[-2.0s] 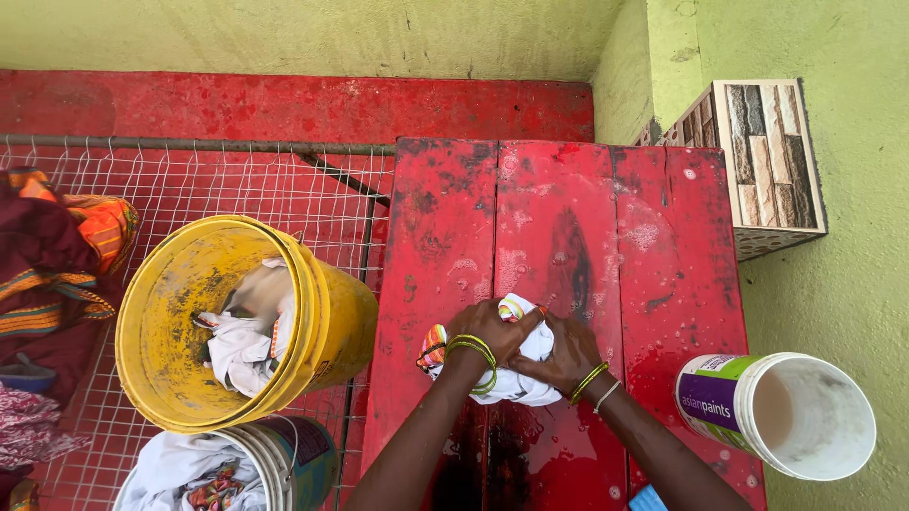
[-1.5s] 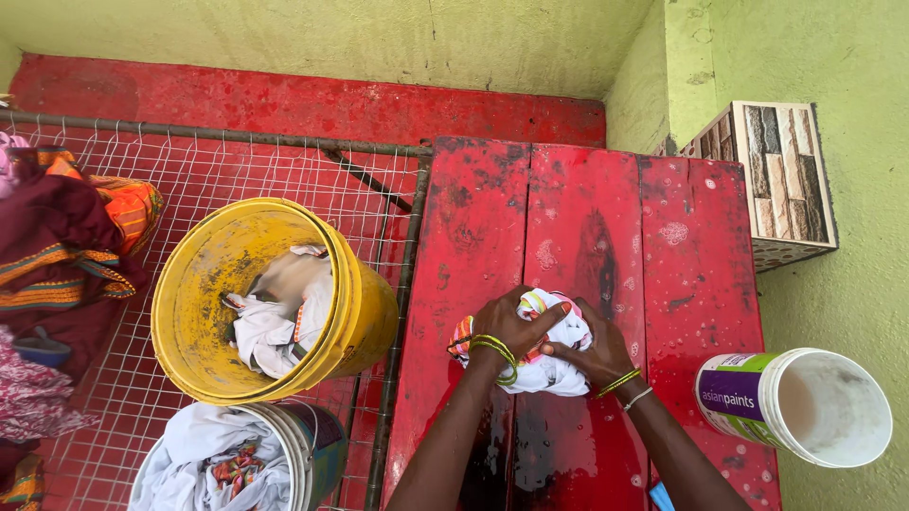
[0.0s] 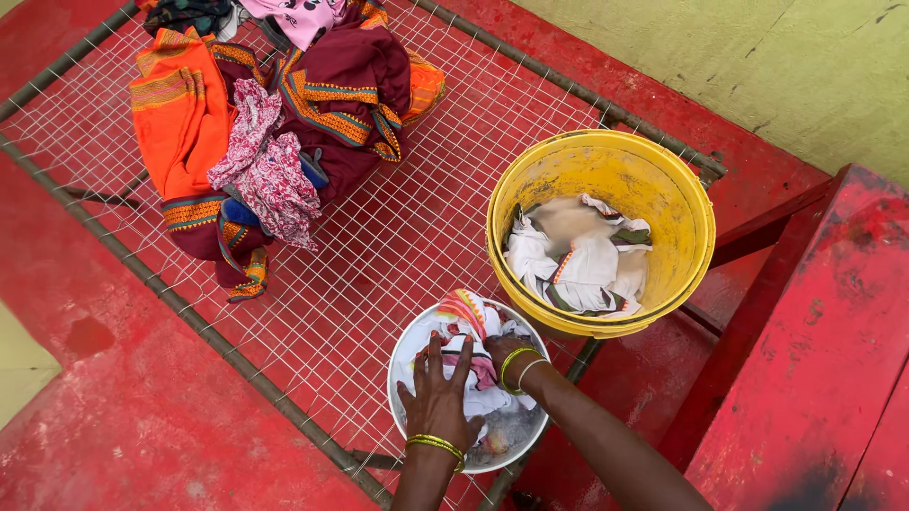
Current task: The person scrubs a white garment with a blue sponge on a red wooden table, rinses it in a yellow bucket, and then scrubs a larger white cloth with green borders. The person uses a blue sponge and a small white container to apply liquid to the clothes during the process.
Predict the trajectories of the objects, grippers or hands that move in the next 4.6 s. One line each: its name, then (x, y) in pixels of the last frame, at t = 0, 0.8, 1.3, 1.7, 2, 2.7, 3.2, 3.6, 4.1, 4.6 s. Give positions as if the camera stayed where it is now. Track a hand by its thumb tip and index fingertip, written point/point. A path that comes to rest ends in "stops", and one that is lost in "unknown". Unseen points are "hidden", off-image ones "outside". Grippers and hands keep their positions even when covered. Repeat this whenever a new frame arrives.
small white garment with orange and pink trim: (463, 355) (463, 397) (470, 381) stops
large white cloth with green borders: (575, 263) (575, 263) (575, 263) (575, 263) (556, 271) (566, 281) (683, 217) (630, 266) (619, 276) (899, 238)
left hand: (474, 430)/(468, 340) (450, 363)/(454, 333) (491, 312)/(496, 289) (650, 319)/(620, 324) (632, 338)/(621, 340) (625, 344)/(620, 350) (623, 315)/(599, 313) (614, 312)/(610, 309) (558, 298)/(545, 257) (584, 279)/(582, 279)
right hand: (499, 375)/(487, 351) (487, 372)/(482, 368) (504, 342)/(495, 323) (642, 260)/(621, 247) (585, 277)/(580, 254) (570, 257)/(577, 261) (846, 138)/(852, 146) (710, 272)/(735, 232) (636, 244)/(634, 271) outside

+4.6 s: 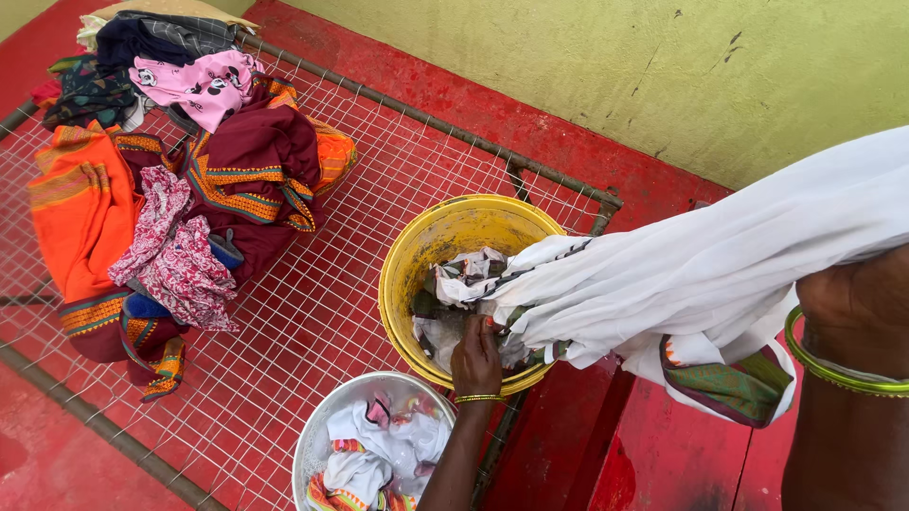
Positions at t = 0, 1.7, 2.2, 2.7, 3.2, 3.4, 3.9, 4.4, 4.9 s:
large white cloth with green borders: (682, 277) (739, 347) (739, 347) (748, 342) (780, 330) (743, 345) (759, 284) (698, 313) (691, 272)
left hand: (489, 321)/(489, 320) (524, 337)/(521, 333) (482, 341)/(467, 297) (492, 333)/(483, 288) (524, 316)/(505, 295) (506, 307)/(502, 307) (327, 256)/(327, 248) (502, 296)/(499, 242) (489, 316)/(459, 258)
right hand: (787, 192)/(777, 211) outside (517, 334)/(549, 256) (629, 316)/(620, 290) (861, 343)/(900, 281) (619, 365)/(627, 278) (907, 252)/outside (688, 346)/(714, 257) (715, 256)/(729, 229)

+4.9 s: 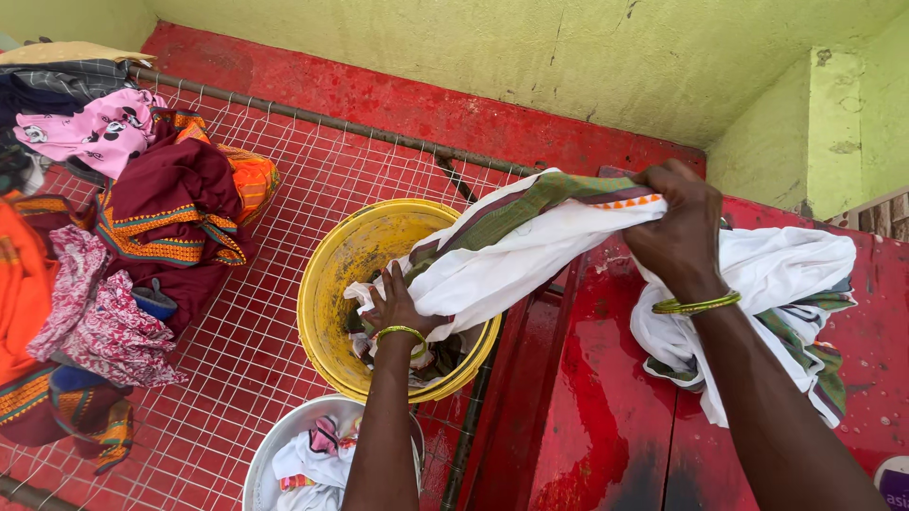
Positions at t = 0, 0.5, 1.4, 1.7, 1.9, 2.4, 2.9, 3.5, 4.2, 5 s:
large white cloth with green borders: (611, 241) (714, 270) (705, 295) (760, 288) (778, 288) (783, 299) (743, 315) (723, 357) (713, 329) (744, 336)
left hand: (442, 317)/(401, 264) (646, 219)/(645, 201) (555, 313)/(555, 304) (740, 314)/(740, 300) (627, 322)/(638, 274) (598, 311)/(595, 303) (800, 362)/(797, 367) (678, 345)/(673, 318) (773, 260)/(774, 219) (726, 430)/(734, 412)

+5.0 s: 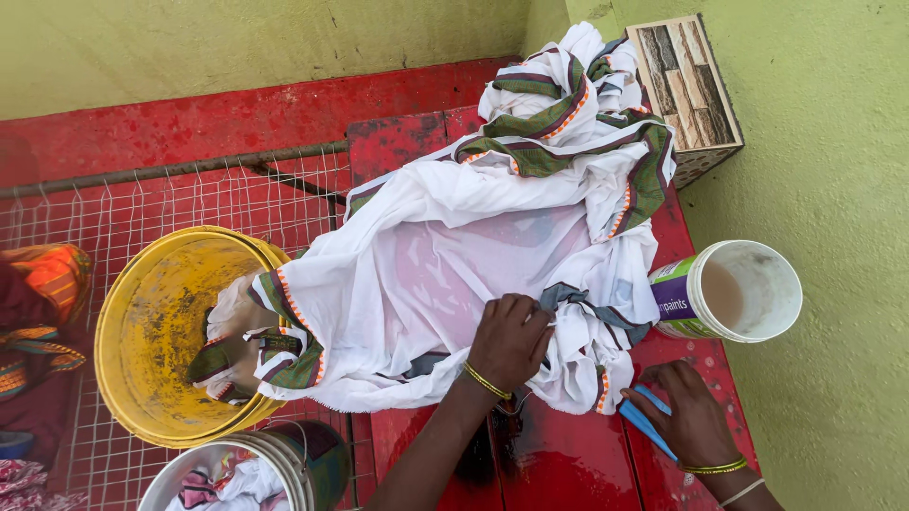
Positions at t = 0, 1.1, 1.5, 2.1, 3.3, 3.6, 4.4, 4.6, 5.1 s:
large white cloth with green borders: (497, 255) (501, 258) (520, 268) (522, 263) (537, 279) (532, 273) (532, 281) (539, 278) (550, 271)
blue sponge: (649, 419) (536, 376) (519, 414) (541, 265) (517, 393) (517, 315) (517, 376) (492, 292) (491, 255)
left hand: (539, 339)/(540, 321) (577, 483)/(559, 423) (567, 484)/(576, 467) (549, 473)/(557, 449) outside/(570, 503) outside/(570, 504) outside outside outside
right hand: (624, 401)/(642, 374) (531, 370)/(516, 335) (513, 402)/(497, 373) (520, 285)/(527, 252) (516, 420)/(496, 394) (512, 343)/(508, 310) (510, 406)/(508, 379) (496, 321)/(499, 285) (477, 298)/(471, 265)

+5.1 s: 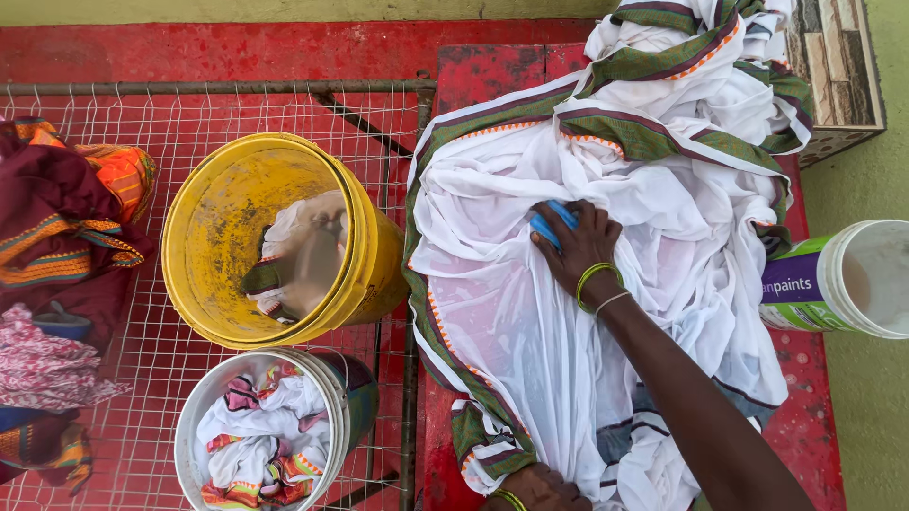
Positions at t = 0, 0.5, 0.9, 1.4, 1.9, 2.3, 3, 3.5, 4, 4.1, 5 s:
large white cloth with green borders: (604, 255) (610, 255) (623, 257) (632, 251) (652, 256) (635, 268) (592, 278) (578, 273) (565, 269) (564, 266) (571, 273)
blue sponge: (552, 224) (661, 240) (523, 387) (515, 274) (525, 255) (664, 299) (758, 394) (706, 380) (619, 248) (593, 289) (630, 358)
left hand: outside/(572, 497) (549, 432)/(544, 387) (561, 497)/(564, 488) (561, 494)/(569, 484) (566, 497)/(563, 491) (564, 506)/(560, 499) (464, 320)/(472, 312) (636, 418)/(623, 352) (620, 471)/(525, 380) (624, 470)/(528, 380) (583, 372)/(563, 324)
right hand: (531, 268)/(528, 233) (644, 243)/(658, 217) (517, 381)/(504, 346) (511, 303)/(503, 275) (509, 289)/(505, 262) (631, 330)/(631, 294) (729, 371)/(742, 367) (687, 386)/(683, 349) (590, 268)/(603, 243) (578, 306)/(585, 278) (611, 363)/(647, 343)

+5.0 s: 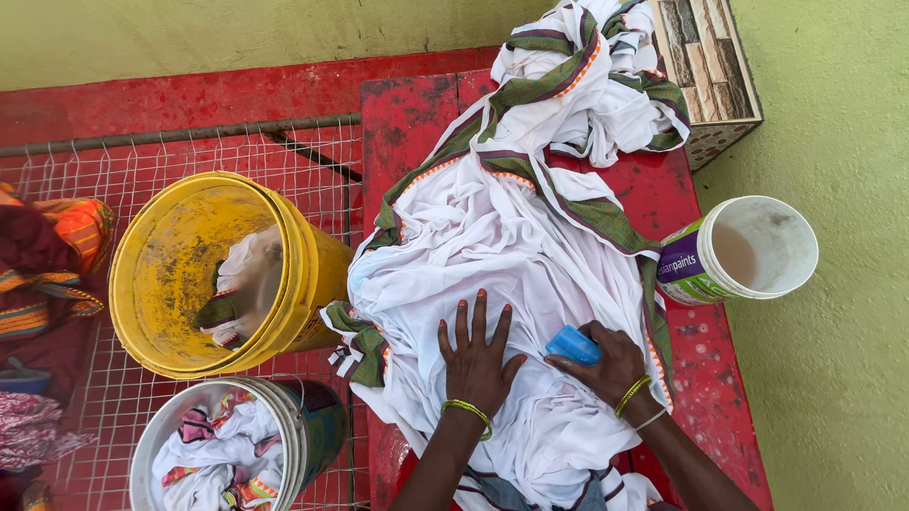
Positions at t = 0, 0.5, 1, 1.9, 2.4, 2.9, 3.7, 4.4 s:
large white cloth with green borders: (511, 270) (524, 271) (516, 278) (515, 271) (515, 271) (515, 258) (508, 261) (570, 285)
blue sponge: (574, 346) (500, 384) (538, 276) (512, 306) (520, 312) (485, 316) (538, 315) (516, 236)
small white paint container with purple and green label: (739, 251) (739, 251) (739, 251) (735, 264) (706, 230) (733, 229) stops
left hand: (526, 363)/(504, 318) (559, 502)/(559, 498) (564, 507)/(573, 502) (543, 341)/(540, 325) (530, 332)/(511, 284) (527, 422)/(436, 330) (421, 329)/(414, 286) (495, 491)/(493, 481)
right hand: (556, 352)/(589, 331) (494, 389)/(487, 357) (528, 310)/(523, 280) (671, 294)/(686, 266) (684, 278)/(677, 254) (482, 323)/(477, 291) (520, 320)/(538, 281) (498, 265)/(503, 242)

